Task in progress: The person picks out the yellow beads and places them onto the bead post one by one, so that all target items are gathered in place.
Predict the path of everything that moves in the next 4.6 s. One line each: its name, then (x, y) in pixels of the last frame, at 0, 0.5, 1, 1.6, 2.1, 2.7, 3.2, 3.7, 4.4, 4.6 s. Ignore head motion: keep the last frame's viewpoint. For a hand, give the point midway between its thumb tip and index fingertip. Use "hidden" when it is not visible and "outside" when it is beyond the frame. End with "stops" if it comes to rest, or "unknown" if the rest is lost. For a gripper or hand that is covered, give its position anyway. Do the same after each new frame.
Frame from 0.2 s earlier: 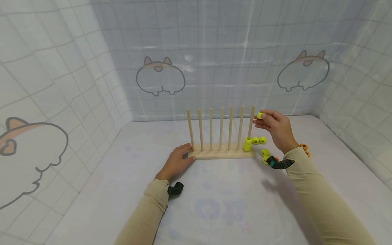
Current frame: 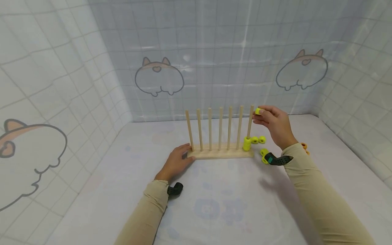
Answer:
yellow bead: (258, 112) (257, 107) (257, 105) (256, 101) (254, 102) (253, 103) (253, 104) (253, 105) (248, 136) (248, 136)
right hand: (254, 109) (253, 105) (252, 102) (251, 99) (248, 100) (246, 101) (246, 102) (247, 102) (254, 109) (258, 115)

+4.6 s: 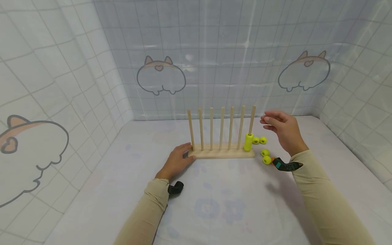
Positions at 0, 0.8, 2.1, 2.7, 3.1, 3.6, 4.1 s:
yellow bead: (267, 160) (267, 160) (267, 160) (267, 161) (266, 160) (269, 155) (271, 153)
right hand: (260, 116) (264, 139) (263, 156) (261, 158) (261, 159) (264, 155) (265, 153)

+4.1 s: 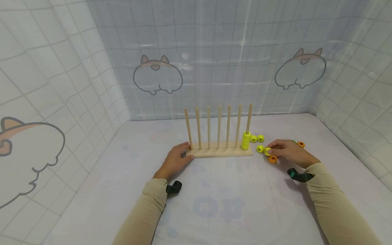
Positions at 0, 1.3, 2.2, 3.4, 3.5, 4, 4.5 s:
yellow bead: (268, 151) (271, 144) (270, 135) (256, 128) (255, 126) (255, 120) (256, 114)
right hand: (263, 151) (266, 145) (265, 134) (249, 127) (248, 125) (249, 119) (250, 113)

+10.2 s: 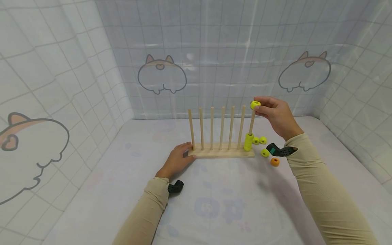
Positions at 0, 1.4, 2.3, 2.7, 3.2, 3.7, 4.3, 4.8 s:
yellow bead: (255, 105) (250, 132) stops
right hand: (249, 103) (257, 119) (261, 131) (262, 135) (260, 141) (261, 146) (259, 150) (258, 150)

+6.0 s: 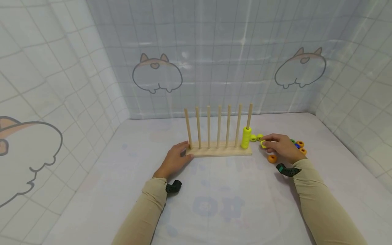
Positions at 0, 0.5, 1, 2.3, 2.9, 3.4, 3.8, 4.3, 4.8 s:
yellow bead: (263, 144) (264, 143) (264, 140) (262, 136) (263, 135) (263, 132) (263, 128) (262, 124) (262, 110)
right hand: (258, 142) (258, 141) (258, 139) (256, 135) (257, 133) (256, 131) (257, 127) (257, 122) (256, 108)

